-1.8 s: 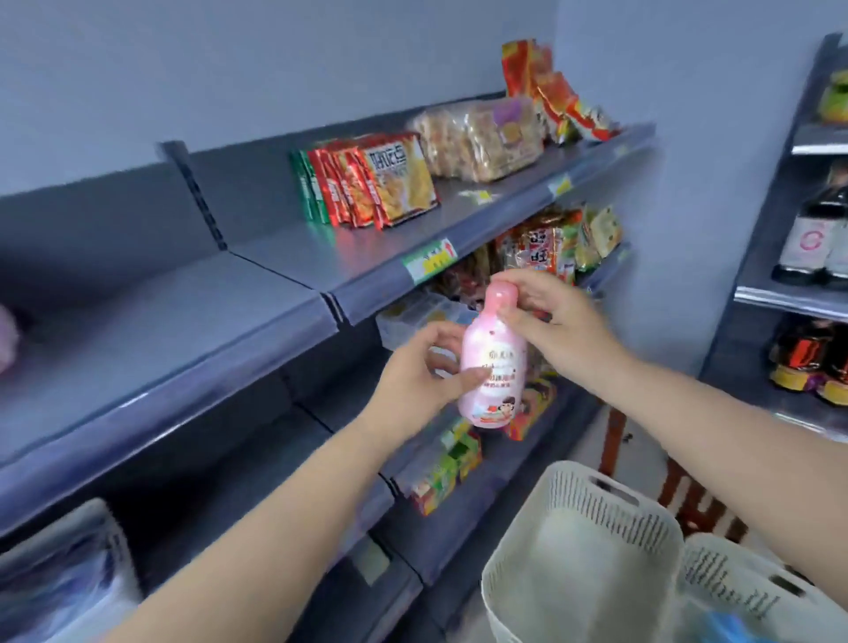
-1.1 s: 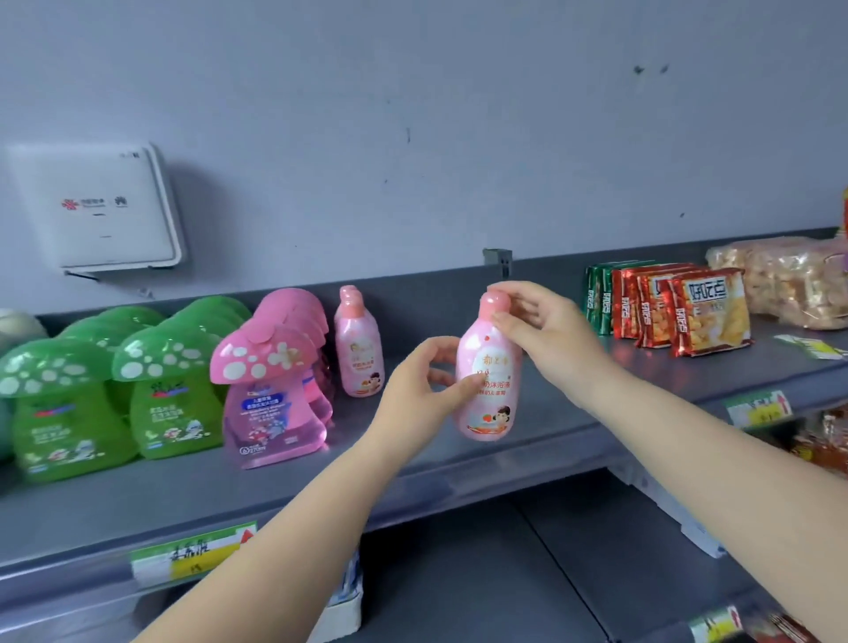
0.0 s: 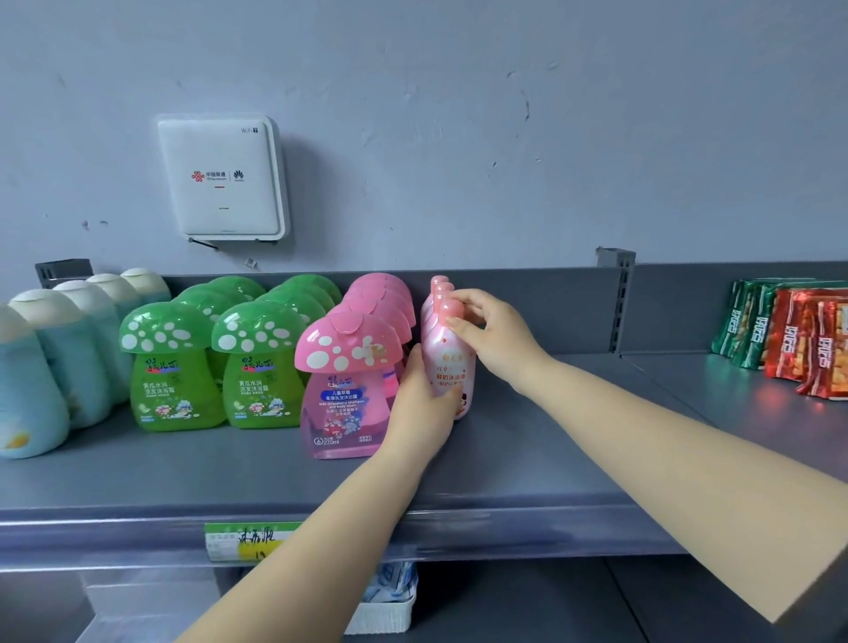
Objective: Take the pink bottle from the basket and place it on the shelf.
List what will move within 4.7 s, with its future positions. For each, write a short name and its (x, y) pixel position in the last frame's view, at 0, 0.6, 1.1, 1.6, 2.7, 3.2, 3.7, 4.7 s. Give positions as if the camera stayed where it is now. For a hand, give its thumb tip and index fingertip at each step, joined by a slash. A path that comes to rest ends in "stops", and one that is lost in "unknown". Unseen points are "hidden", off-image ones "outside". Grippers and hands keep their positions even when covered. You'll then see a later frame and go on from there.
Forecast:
left hand: (453, 380)/(431, 340) (452, 394)/(431, 357) (505, 425)/(507, 374) outside unknown
right hand: (447, 315)/(440, 296) (443, 317)/(450, 291) (539, 381)/(535, 355) outside unknown

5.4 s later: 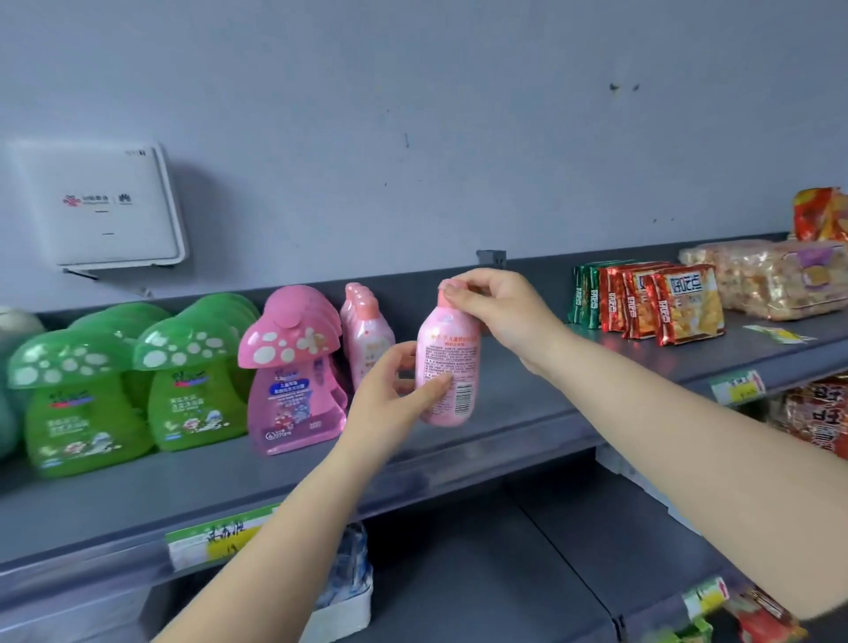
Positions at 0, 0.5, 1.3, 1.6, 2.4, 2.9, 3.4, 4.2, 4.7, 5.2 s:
pink bottle: (448, 358) (396, 351) (410, 351) (406, 354) (383, 367) (383, 365) (366, 350) stops
left hand: (446, 376)/(436, 350) (401, 371)/(382, 341) (424, 370)/(412, 328) (412, 367)/(409, 336) (390, 386)/(366, 345) (384, 380)/(360, 335) (558, 455)/(553, 460) outside outside outside
right hand: (441, 285)/(436, 289) (375, 288)/(377, 295) (396, 300)/(377, 291) (400, 300)/(387, 291) (362, 326)/(370, 311) (395, 318)/(402, 281) (591, 430)/(605, 416) outside outside outside

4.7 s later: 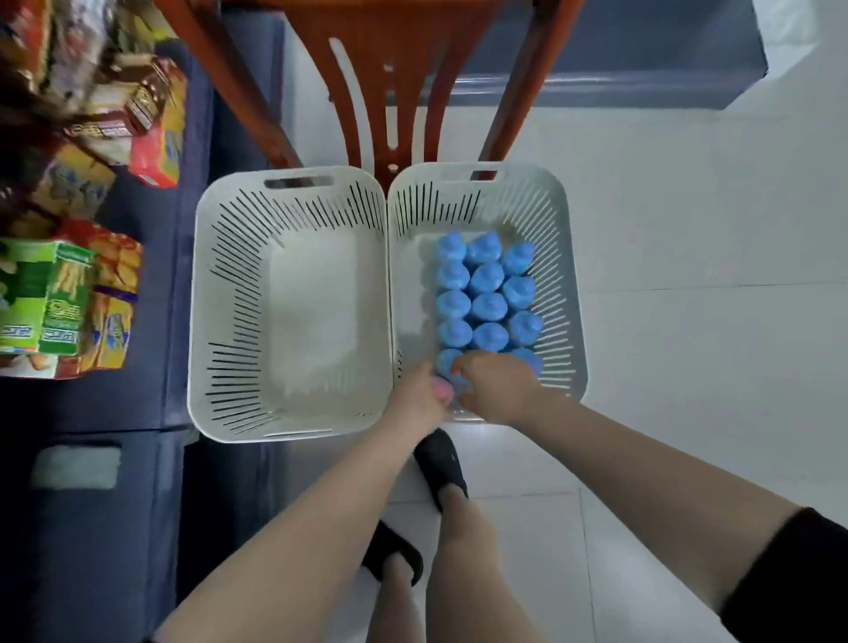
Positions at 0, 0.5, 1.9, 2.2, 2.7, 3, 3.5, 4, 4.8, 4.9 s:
left hand: (449, 395)/(448, 394) (431, 381)/(440, 374) unknown
right hand: (457, 386)/(457, 371) (442, 377)/(438, 373) unknown

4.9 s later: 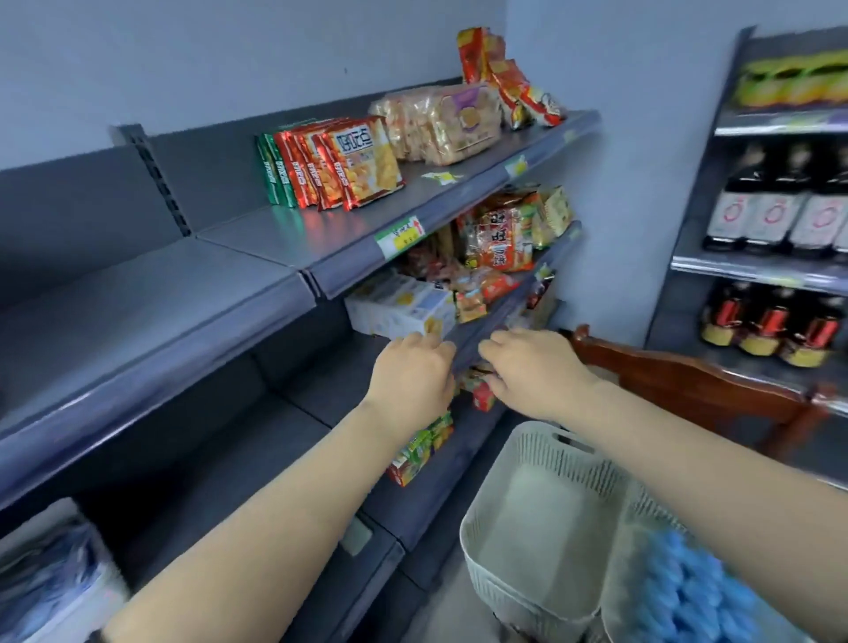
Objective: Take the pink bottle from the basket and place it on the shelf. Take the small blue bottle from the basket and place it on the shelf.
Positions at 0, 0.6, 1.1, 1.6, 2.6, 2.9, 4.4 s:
small blue bottle: hidden (676, 550) (676, 550) (676, 548) (711, 447) (653, 396) (83, 246)
left hand: (435, 385)/(432, 376) (666, 493)/(665, 481) (684, 545)/(688, 532) (673, 555)/(668, 552) (699, 462)/(693, 433) (645, 429)/(635, 391) (118, 272)/(88, 245)
right hand: (480, 363)/(480, 345) (728, 490)/(726, 478) (719, 547)/(721, 540) (676, 542)/(678, 528) (711, 413)/(720, 408) (652, 346)/(657, 341) (84, 267)/(92, 217)

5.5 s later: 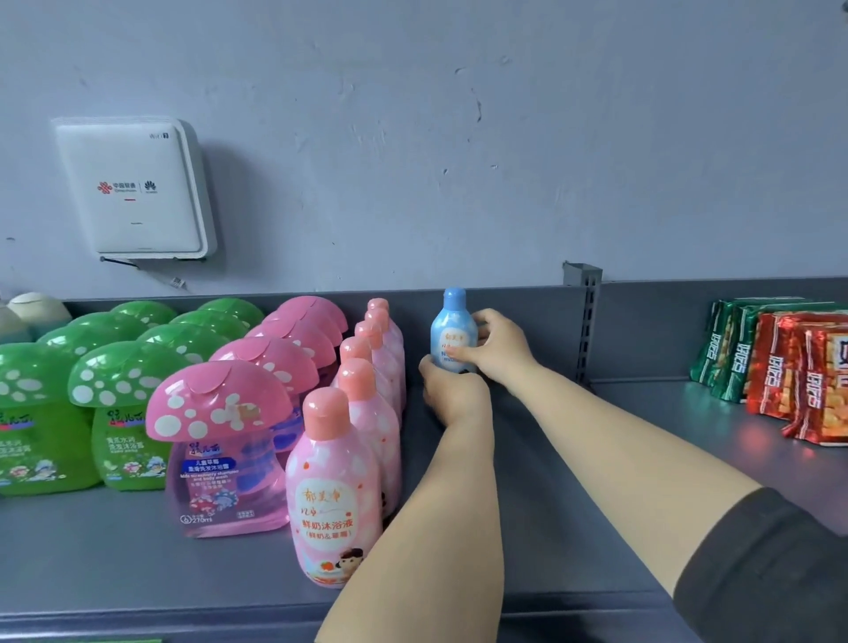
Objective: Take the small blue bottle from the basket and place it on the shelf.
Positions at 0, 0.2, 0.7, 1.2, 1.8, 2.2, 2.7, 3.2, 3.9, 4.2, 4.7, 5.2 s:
small blue bottle: (453, 337) (445, 338) (441, 341) (439, 356) stops
left hand: (469, 371)/(439, 355) (462, 375)/(440, 357) (455, 372)/(427, 359) (536, 346)/(538, 319) outside unknown
right hand: (445, 353)/(463, 327) (437, 354)/(455, 332) (430, 360)/(451, 336) (565, 301)/(566, 293) outside unknown

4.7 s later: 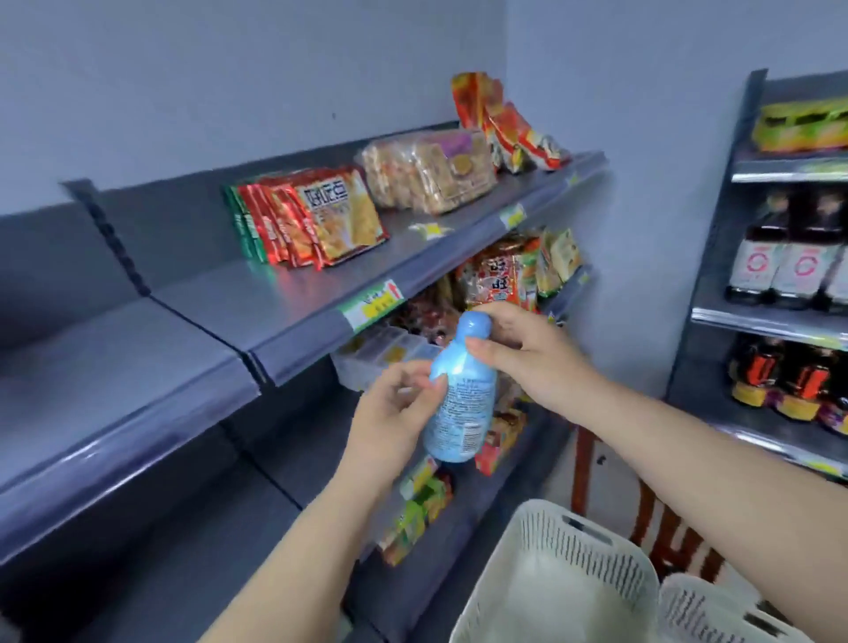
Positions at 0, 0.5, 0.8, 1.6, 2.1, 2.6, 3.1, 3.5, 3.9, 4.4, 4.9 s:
small blue bottle: (461, 392) (35, 330) outside outside outside outside outside outside outside outside outside
left hand: (444, 382)/(445, 376) (16, 323)/(32, 311) outside outside outside outside outside outside outside outside (103, 402)/(99, 395)
right hand: (462, 347)/(459, 325) (26, 233)/outside outside outside outside outside outside outside outside outside (179, 387)/(195, 357)

